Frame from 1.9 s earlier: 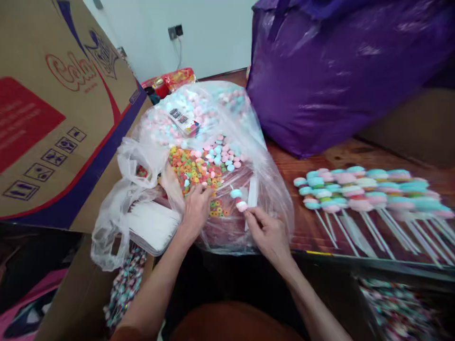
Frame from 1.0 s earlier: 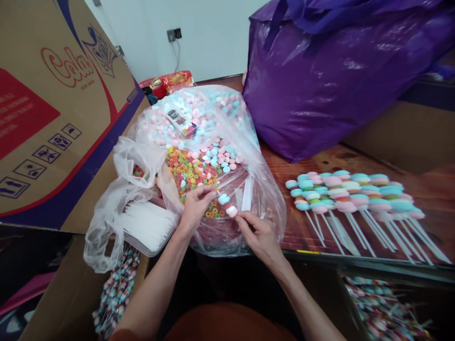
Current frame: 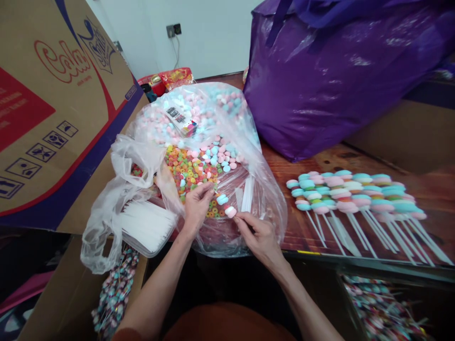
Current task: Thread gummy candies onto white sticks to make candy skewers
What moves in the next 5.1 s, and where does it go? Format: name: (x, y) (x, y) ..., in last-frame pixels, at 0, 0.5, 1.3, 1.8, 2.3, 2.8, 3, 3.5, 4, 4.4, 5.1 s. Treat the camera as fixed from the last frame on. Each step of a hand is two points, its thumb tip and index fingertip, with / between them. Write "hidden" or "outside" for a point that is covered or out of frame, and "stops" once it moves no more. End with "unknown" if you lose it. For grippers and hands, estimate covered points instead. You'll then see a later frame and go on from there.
white stick with pink and blue candies: (230, 210) (230, 210) (244, 204) (244, 205) (243, 205) (246, 204) (245, 204) (245, 204) (243, 205) (236, 209) (234, 211)
yellow gummy ring: (215, 187) (219, 193) (241, 189) (239, 188) (237, 189) (242, 187) (241, 187) (241, 187) (238, 188) (229, 192) (227, 195)
left hand: (215, 190)/(214, 184) (221, 190)/(217, 187) (229, 171)/(231, 167) (224, 167)/(229, 166) (226, 166)/(231, 166) (227, 189)/(225, 189) (231, 190)/(228, 190) (230, 192)/(235, 190) (227, 185)/(224, 182) (225, 187)/(221, 181) (221, 191)/(224, 182)
right hand: (237, 219)/(232, 220) (237, 217)/(232, 221) (250, 212)/(244, 217) (249, 213)/(243, 217) (247, 213)/(241, 217) (250, 212)/(245, 215) (250, 212)/(244, 215) (250, 212)/(244, 214) (248, 213)/(243, 216) (242, 216)/(237, 220) (239, 216)/(237, 225)

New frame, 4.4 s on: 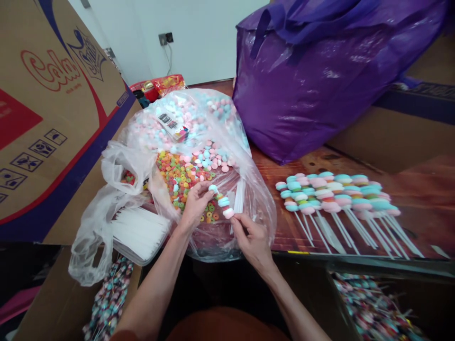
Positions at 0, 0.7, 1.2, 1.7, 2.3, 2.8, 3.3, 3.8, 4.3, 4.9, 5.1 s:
white stick with pink and blue candies: (227, 212) (226, 215) (227, 214) (230, 213) (316, 205) stops
blue marshmallow candy: (213, 189) (214, 191) (218, 193) (225, 198) hidden hidden hidden hidden hidden hidden hidden
white stick: hidden hidden hidden hidden hidden hidden hidden (246, 199) (246, 199) (229, 205) (227, 208)
left hand: (217, 191)/(213, 185) (214, 195)/(216, 186) (214, 196)/(219, 189) (222, 201)/(226, 195) (210, 199)/(215, 194) (216, 200)/(223, 199) (216, 175)/(222, 178) (222, 170)/(225, 165) (215, 167)/(219, 166) (218, 187)/(215, 185) (214, 188)/(213, 184)
right hand: (233, 219)/(229, 223) (231, 219)/(229, 229) (232, 220)/(231, 228) (234, 217)/(230, 224) (318, 212)/(311, 213) (246, 214)/(242, 212) (249, 210)/(246, 203) (249, 210)/(245, 202) (248, 210)/(245, 202) (239, 221)/(233, 217) (238, 224)/(231, 222)

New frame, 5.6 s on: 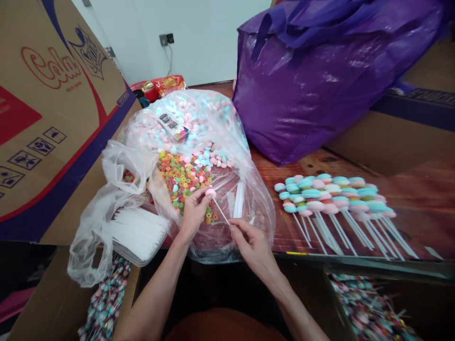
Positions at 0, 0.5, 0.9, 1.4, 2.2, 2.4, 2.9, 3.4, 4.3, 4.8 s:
white stick: (223, 213) (216, 221) (234, 218) (232, 218) (232, 215) (231, 215) (231, 216) (226, 218) (224, 220) (221, 220)
pink marshmallow candy: (210, 193) (211, 212) (231, 211) (229, 212) (229, 210) (229, 209) (228, 210) (223, 212) (220, 215) (219, 214)
green gummy ring: hidden hidden hidden hidden (218, 198) (218, 197) (218, 195) (214, 199) (213, 205) (214, 207)
left hand: (213, 194)/(214, 187) (212, 214)/(214, 207) (213, 203)/(219, 201) (208, 193)/(212, 192) (212, 197)/(215, 191) (215, 199)/(222, 196) (222, 197)/(222, 196) (221, 200)/(220, 201) (217, 203)/(214, 201) (216, 204)/(213, 202)
right hand: (231, 226)/(224, 225) (220, 226)/(212, 226) (235, 221)/(228, 222) (235, 223)/(228, 223) (233, 221)/(227, 223) (232, 221)/(227, 221) (234, 222)/(227, 221) (229, 224)/(223, 223) (229, 226)/(226, 232) (226, 226)/(223, 232)

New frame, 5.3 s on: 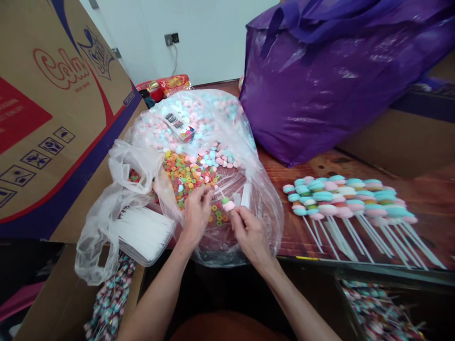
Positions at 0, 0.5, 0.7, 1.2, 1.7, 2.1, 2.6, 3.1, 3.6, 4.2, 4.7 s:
green gummy ring: (225, 200) (227, 202) (227, 202) (229, 202) (235, 199) (234, 200) (233, 199) (225, 202) (223, 206) (227, 205) (231, 205)
pink marshmallow candy: hidden hidden hidden hidden (220, 193) (219, 186) (218, 187) (216, 188) (217, 195) (229, 205) (229, 201)
left hand: (211, 193)/(215, 190) (201, 191)/(204, 187) (203, 183)/(205, 180) (205, 178)/(206, 178) (219, 199)/(224, 199) (218, 188)/(225, 182) (217, 192)/(224, 190) (221, 192)/(219, 184) (218, 198)/(220, 193) (226, 209)/(237, 203) (210, 194)/(216, 190)

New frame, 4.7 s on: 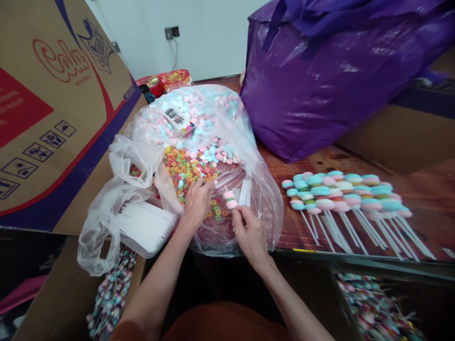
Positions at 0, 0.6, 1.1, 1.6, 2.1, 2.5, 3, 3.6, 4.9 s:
white stick: (233, 208) (234, 208) (233, 206) (232, 207) (229, 209) (229, 212) (235, 209) (242, 205) (242, 206)
pink marshmallow candy: (231, 204) (232, 204) (230, 201) (230, 202) (226, 204) (227, 208) (232, 205) (240, 201) (240, 202)
pink marshmallow candy: (228, 195) (228, 194) (227, 192) (225, 192) (220, 194) (221, 196) (230, 198) (236, 192) (237, 191)
orange gummy ring: hidden hidden (216, 182) (218, 185) (215, 183) (217, 189) (225, 192) (232, 188) (233, 186)
left hand: (209, 189)/(215, 185) (214, 190)/(219, 191) (214, 187)/(217, 186) (217, 188)/(217, 188) (216, 183)/(212, 183) (219, 188)/(212, 187) (229, 189)/(221, 188) (221, 154)/(223, 154) (221, 186)/(220, 188)
right hand: (233, 210)/(231, 216) (233, 211)/(230, 216) (233, 211)/(228, 211) (233, 211)/(227, 211) (230, 213)/(222, 211) (230, 215)/(227, 221) (235, 212)/(232, 219) (241, 210)/(236, 217) (242, 209)/(237, 215)

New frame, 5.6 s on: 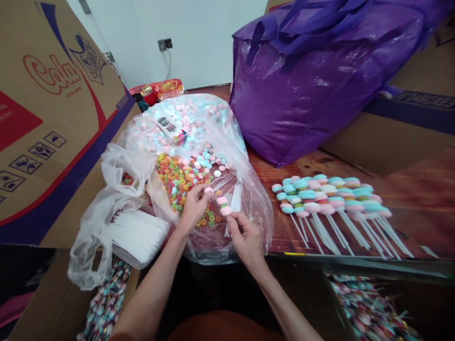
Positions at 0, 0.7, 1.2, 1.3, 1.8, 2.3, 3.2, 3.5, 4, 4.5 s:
white stick: (227, 214) (223, 217) (223, 217) (223, 218) (226, 217) (225, 219) (358, 214) stops
pink marshmallow candy: (225, 210) (220, 213) (221, 214) (221, 214) (223, 213) (223, 215) (356, 208) stops
pink marshmallow candy: (222, 201) (215, 203) (216, 204) (216, 205) (220, 207) (221, 207) (353, 198) stops
pink marshmallow candy: (208, 191) (208, 190) (212, 194) (213, 196) (219, 201) (217, 198) (348, 187) stops
left hand: (211, 192)/(212, 188) (210, 190)/(209, 184) (210, 195)/(213, 189) (210, 196)/(215, 191) (216, 202)/(222, 198) (213, 195)/(213, 187) (205, 186)/(209, 184) (205, 187)/(210, 189) (217, 174)/(222, 171) (218, 163)/(222, 162)
right hand: (229, 218)/(225, 223) (224, 220)/(220, 224) (224, 220)/(221, 226) (224, 220)/(222, 226) (227, 218)/(224, 225) (231, 221)/(224, 226) (262, 215)/(252, 211) (245, 215)/(240, 213) (245, 214)/(241, 207) (243, 212)/(240, 205)

